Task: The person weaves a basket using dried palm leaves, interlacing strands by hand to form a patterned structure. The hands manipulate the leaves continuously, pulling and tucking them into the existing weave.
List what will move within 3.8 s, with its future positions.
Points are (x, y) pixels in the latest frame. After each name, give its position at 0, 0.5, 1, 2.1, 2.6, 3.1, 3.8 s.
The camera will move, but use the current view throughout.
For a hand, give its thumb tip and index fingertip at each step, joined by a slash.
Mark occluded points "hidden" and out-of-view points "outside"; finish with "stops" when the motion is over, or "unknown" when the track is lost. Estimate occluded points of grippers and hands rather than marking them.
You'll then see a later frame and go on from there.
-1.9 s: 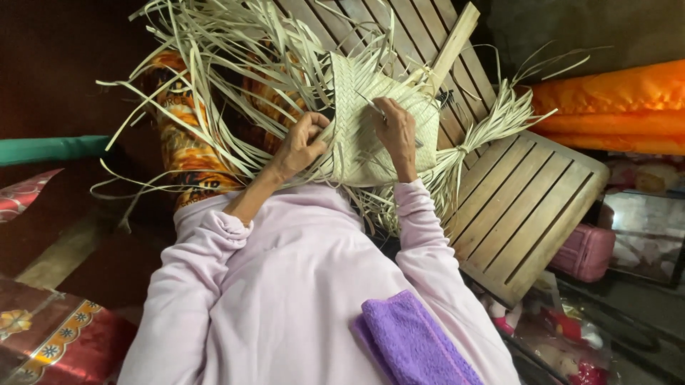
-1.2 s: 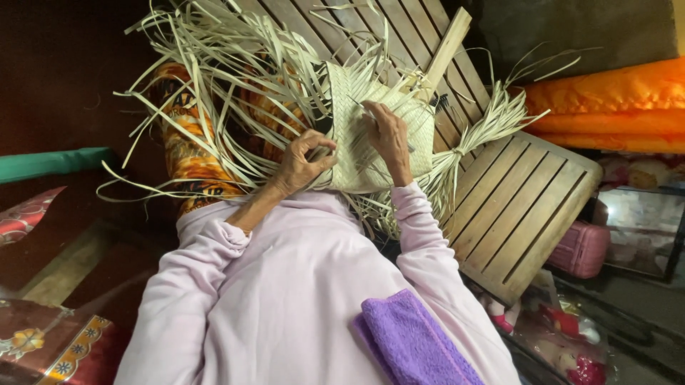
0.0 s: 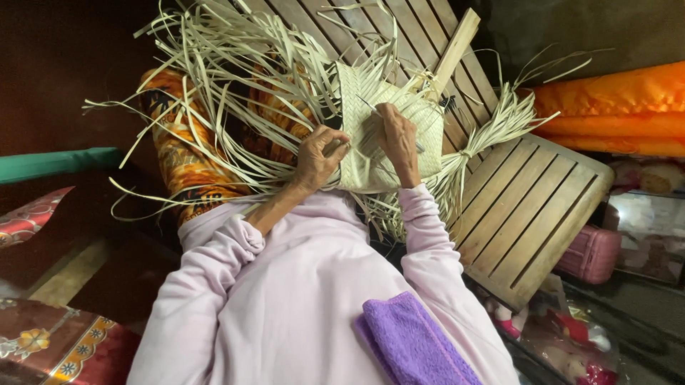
thin metal weaving tool: (387, 122) (401, 114) (421, 102) (442, 77) (443, 68) (472, 59) hidden
dried palm-leaf strip: (300, 174) (359, 139) (343, 149) (388, 108) (388, 99) (405, 95) hidden
left hand: (347, 146)/(350, 140) (349, 145)/(348, 144) (351, 158)/(334, 159) (362, 128)/(350, 135) (356, 122)/(335, 133) (354, 130)/(333, 138) (355, 115)/(331, 136)
right hand: (382, 114)/(376, 113) (391, 107)/(391, 104) (413, 92)/(413, 89) (430, 62)/(435, 69) (434, 57)/(438, 58) (465, 47)/(468, 50) (515, 118)/(526, 118)

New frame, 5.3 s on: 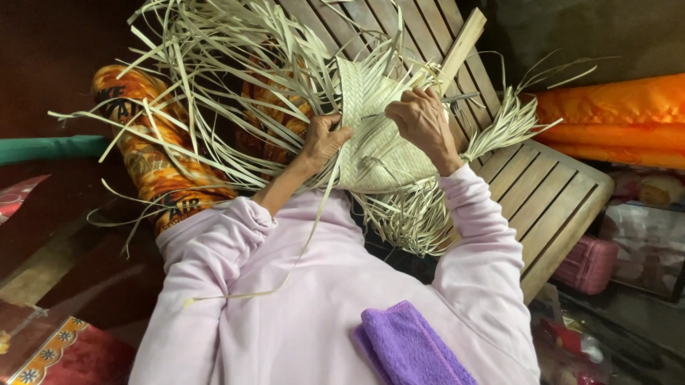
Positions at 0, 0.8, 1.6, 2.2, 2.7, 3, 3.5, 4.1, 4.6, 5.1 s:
thin metal weaving tool: (420, 107) (393, 102) (391, 102) (398, 100) (398, 100) (398, 100) (398, 100) (398, 112) stops
dried palm-leaf strip: (305, 248) (305, 248) (324, 206) (311, 147) (320, 151) (320, 155) (330, 212) (327, 218) stops
left hand: (348, 134)/(350, 133) (352, 134)/(352, 136) (347, 170)/(353, 167) (301, 102)/(313, 102) (324, 80)/(327, 90) (324, 64)/(327, 70) (347, 121)/(349, 124) (345, 134)/(341, 137) stops
right hand: (385, 117)/(395, 120) (365, 115)/(373, 117) (367, 108)/(373, 110) (335, 188)/(335, 177) (326, 209)/(321, 206) (334, 214)/(325, 212) (396, 117)/(388, 106) (384, 120)/(378, 113) (381, 124)/(375, 115) (381, 125)/(375, 116)

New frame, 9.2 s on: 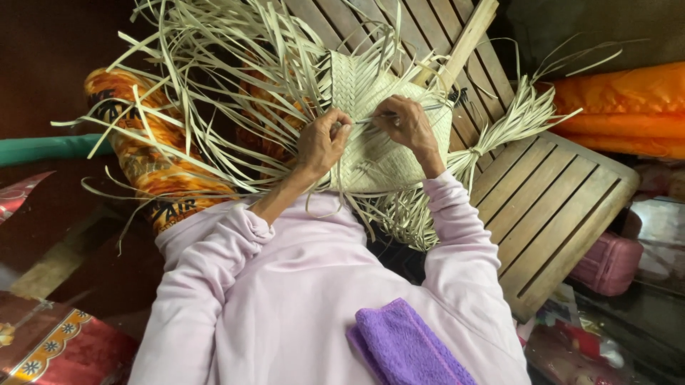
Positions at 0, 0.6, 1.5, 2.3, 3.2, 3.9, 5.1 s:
thin metal weaving tool: (399, 114) (471, 94) (414, 105) (454, 77) (473, 64) (415, 163) (400, 162)
dried palm-leaf strip: (323, 216) (380, 111) (375, 100) (396, 98) (402, 93) hidden hidden
left hand: (348, 128)/(350, 126) (333, 121)/(337, 123) (347, 112)/(340, 128) (355, 130)/(349, 136) (359, 129)/(332, 141) (347, 138)/(339, 144) (346, 141)/(338, 146)
right hand: (375, 120)/(374, 114) (444, 84)/(442, 87) (390, 93)/(392, 90) (435, 71)/(444, 68) (462, 51)/(465, 59) (394, 149)/(391, 141) (393, 157)/(390, 151)

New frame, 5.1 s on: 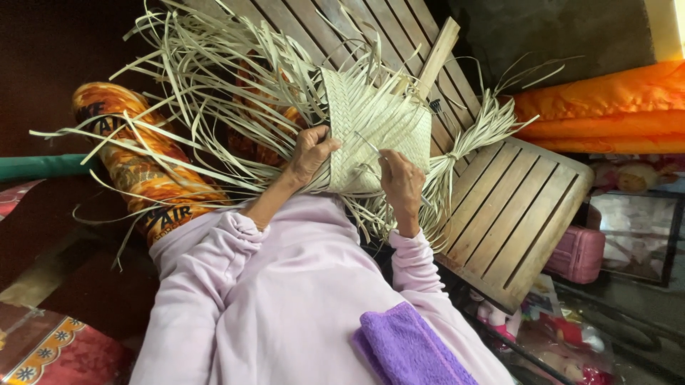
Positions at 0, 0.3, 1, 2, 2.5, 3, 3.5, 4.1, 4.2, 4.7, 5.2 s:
thin metal weaving tool: (390, 163) (393, 155) (380, 167) (410, 120) (407, 102) (390, 99) (391, 104) stops
dried palm-leaf strip: hidden hidden hidden (285, 205) (285, 205) (285, 205) (285, 205) (275, 209) (266, 203) (273, 188) (341, 154)
left hand: (339, 143)/(332, 149) (340, 142)/(331, 149) (343, 127)/(330, 146) (338, 142)/(337, 137) (339, 141)/(338, 141) (344, 141)/(331, 147) (343, 140)/(341, 142) (334, 141)/(335, 132) (329, 156)/(331, 131) (343, 147)/(349, 140) (339, 141)/(341, 133)
right hand: (382, 158)/(379, 153) (388, 152)/(384, 150) (368, 159)/(363, 154) (387, 125)/(386, 127) (377, 114)/(386, 121) (364, 108)/(369, 113) (362, 126)/(367, 126) (357, 121)/(362, 123) (357, 118)/(362, 121) (336, 161)/(334, 156) (347, 176)/(347, 175)

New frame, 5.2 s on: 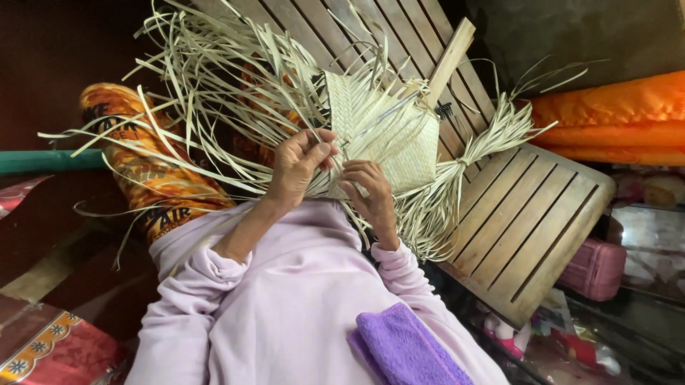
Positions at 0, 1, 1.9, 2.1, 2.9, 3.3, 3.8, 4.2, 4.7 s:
thin metal weaving tool: (389, 111) (389, 111) (389, 111) (384, 110) (389, 127) stops
dried palm-leaf strip: (330, 158) (342, 179) (318, 203) (323, 213) (326, 225) (321, 225) stops
left hand: (331, 144)/(334, 136) (347, 156)/(347, 156) (336, 150)/(333, 148) (334, 146)/(331, 148) (332, 148)/(333, 150) (336, 147)/(336, 146) (336, 148)/(337, 147) (338, 146)/(338, 143) (347, 140)/(347, 138)
right hand: (338, 180)/(339, 179) (337, 209)/(344, 213) (376, 129)/(371, 123) (370, 120)/(367, 118) (374, 136)/(364, 131) (377, 140)/(366, 133) (376, 139)/(365, 133) (375, 141)/(365, 134) (369, 141)/(365, 136)

